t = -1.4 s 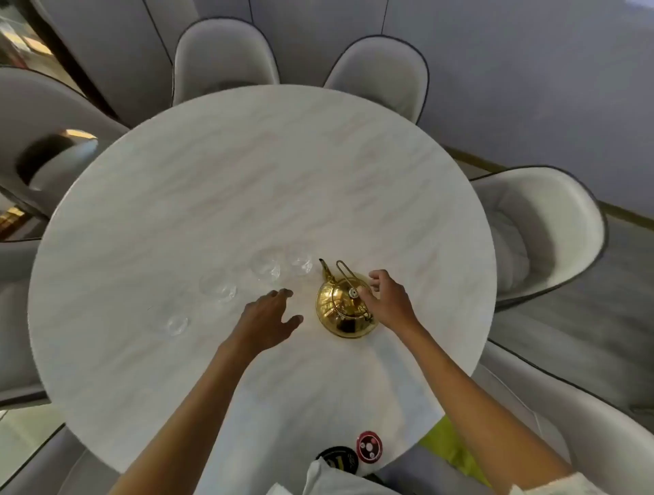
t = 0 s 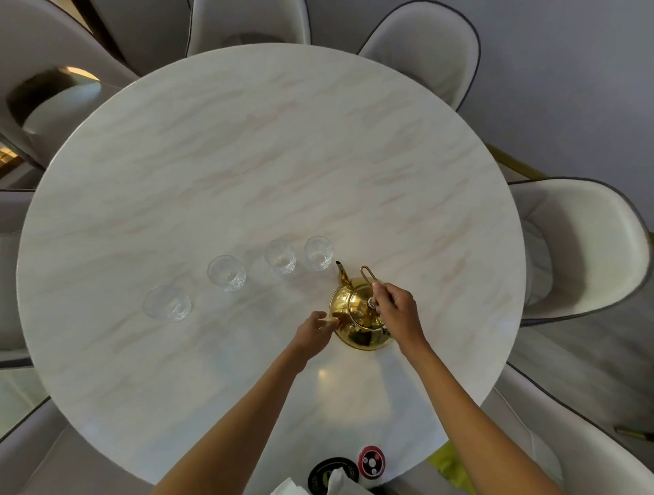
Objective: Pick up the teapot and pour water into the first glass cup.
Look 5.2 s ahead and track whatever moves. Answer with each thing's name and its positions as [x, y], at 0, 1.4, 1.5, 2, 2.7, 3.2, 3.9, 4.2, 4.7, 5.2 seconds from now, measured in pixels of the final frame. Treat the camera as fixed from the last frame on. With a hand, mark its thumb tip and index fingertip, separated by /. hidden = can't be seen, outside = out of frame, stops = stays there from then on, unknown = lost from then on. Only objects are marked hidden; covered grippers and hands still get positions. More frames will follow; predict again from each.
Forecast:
gold teapot: [362, 314] [360, 309] [360, 308] [362, 307] [362, 300] stops
left hand: [337, 321]/[326, 318] [333, 293]/[333, 295] [333, 293]/[334, 295] [332, 293]/[337, 297] stops
right hand: [377, 284]/[369, 302] [354, 253]/[350, 275] [353, 252]/[349, 273] [350, 250]/[344, 268] [346, 241]/[339, 256] stops

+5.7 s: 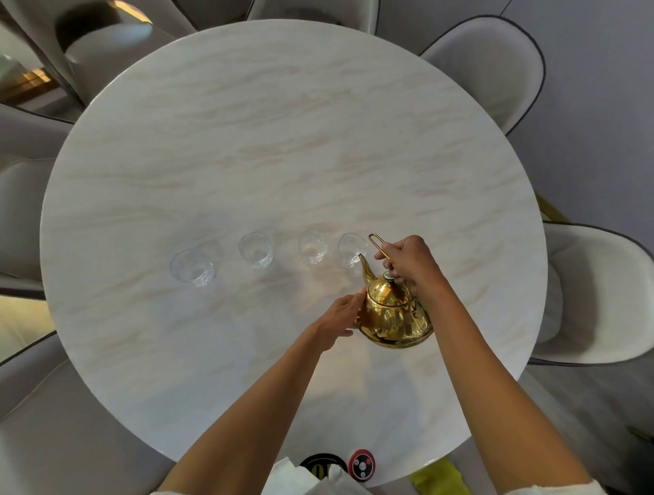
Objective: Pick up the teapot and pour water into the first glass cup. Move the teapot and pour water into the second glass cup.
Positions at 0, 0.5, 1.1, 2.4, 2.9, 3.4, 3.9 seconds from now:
gold teapot: [393, 310] [381, 313] [347, 308] stops
left hand: [363, 290]/[367, 300] [357, 291]/[352, 292] [322, 287]/[319, 286] [311, 284]/[320, 297] [313, 283]/[323, 297] stops
right hand: [388, 245]/[378, 259] [391, 266]/[382, 279] [354, 261]/[344, 276] [336, 245]/[326, 254] stops

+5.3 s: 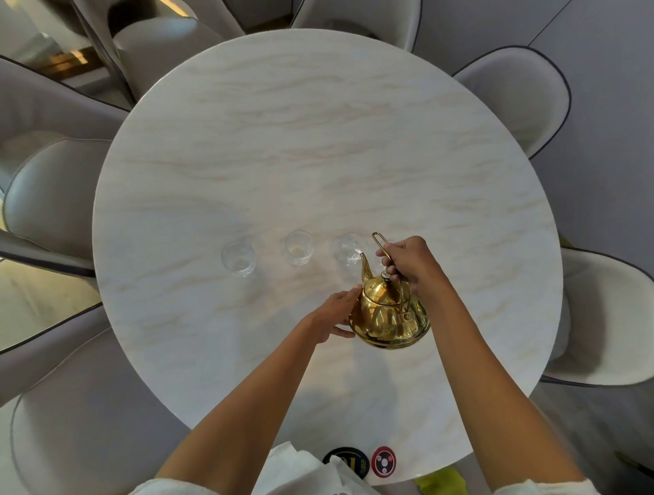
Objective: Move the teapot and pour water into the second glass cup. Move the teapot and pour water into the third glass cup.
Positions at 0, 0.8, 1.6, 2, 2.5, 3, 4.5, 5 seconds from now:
gold teapot: [388, 310] [352, 313] [329, 312] [331, 311] [335, 310] stops
left hand: [360, 286]/[367, 302] [329, 288]/[326, 290] [298, 289]/[308, 301] [301, 288]/[311, 302] [303, 288]/[314, 305] stops
right hand: [389, 247]/[378, 256] [363, 266]/[351, 275] [314, 245]/[311, 259] [315, 243]/[313, 258] [318, 243]/[316, 257] [319, 240]/[316, 255] [311, 237]/[313, 254] [315, 237]/[315, 253]

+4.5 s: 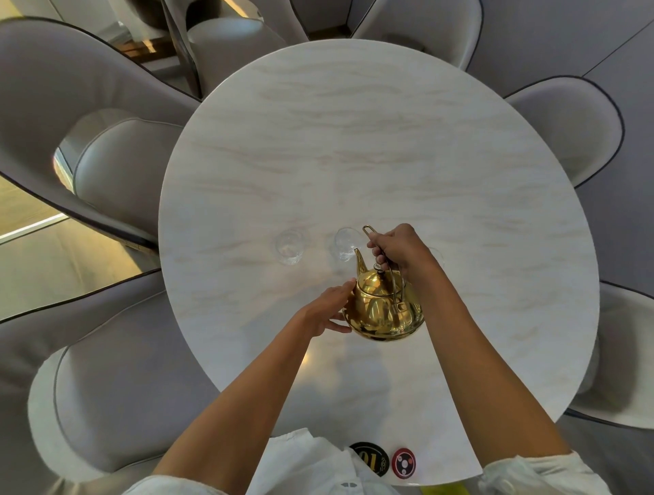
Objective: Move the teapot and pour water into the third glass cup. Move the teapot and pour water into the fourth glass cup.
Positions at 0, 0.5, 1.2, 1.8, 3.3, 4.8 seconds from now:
gold teapot: [383, 303] [385, 303] [369, 308] [329, 307] stops
left hand: [355, 280]/[360, 299] [357, 280]/[361, 299] [343, 285]/[345, 292] [300, 283]/[305, 293] [296, 286]/[307, 304] [297, 286]/[309, 305]
right hand: [370, 233]/[369, 250] [374, 234]/[371, 249] [371, 255]/[365, 268] [315, 251]/[311, 262] [302, 240]/[301, 254] [298, 239]/[301, 254]

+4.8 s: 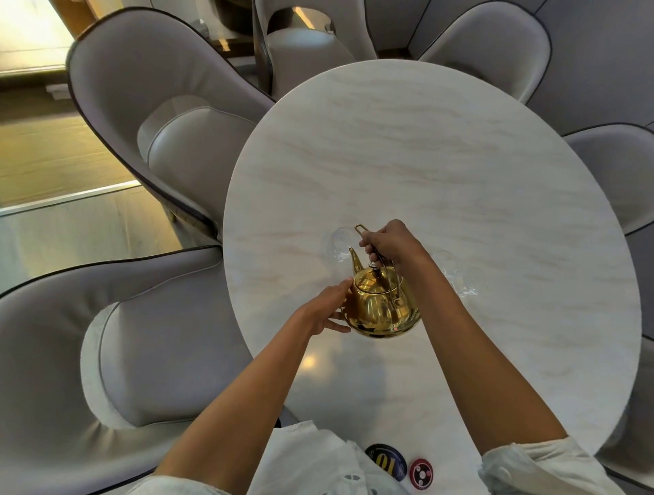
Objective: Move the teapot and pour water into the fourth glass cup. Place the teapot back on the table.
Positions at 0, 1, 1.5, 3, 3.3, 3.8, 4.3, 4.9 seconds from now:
gold teapot: [381, 300] [376, 299] [367, 306] [503, 360] [520, 351] [527, 330] [520, 331] [524, 335]
left hand: [352, 280]/[358, 299] [355, 275]/[356, 291] [348, 280]/[344, 283] [488, 334]/[467, 323] [506, 329]/[488, 330] [504, 315]/[500, 327] [497, 322]/[494, 327] [504, 327]/[502, 328]
right hand: [365, 234]/[363, 249] [372, 244]/[367, 259] [388, 268]/[376, 283] [554, 341]/[535, 346] [571, 336]/[552, 338] [573, 318]/[555, 316] [561, 323]/[541, 321] [560, 328]/[541, 328]

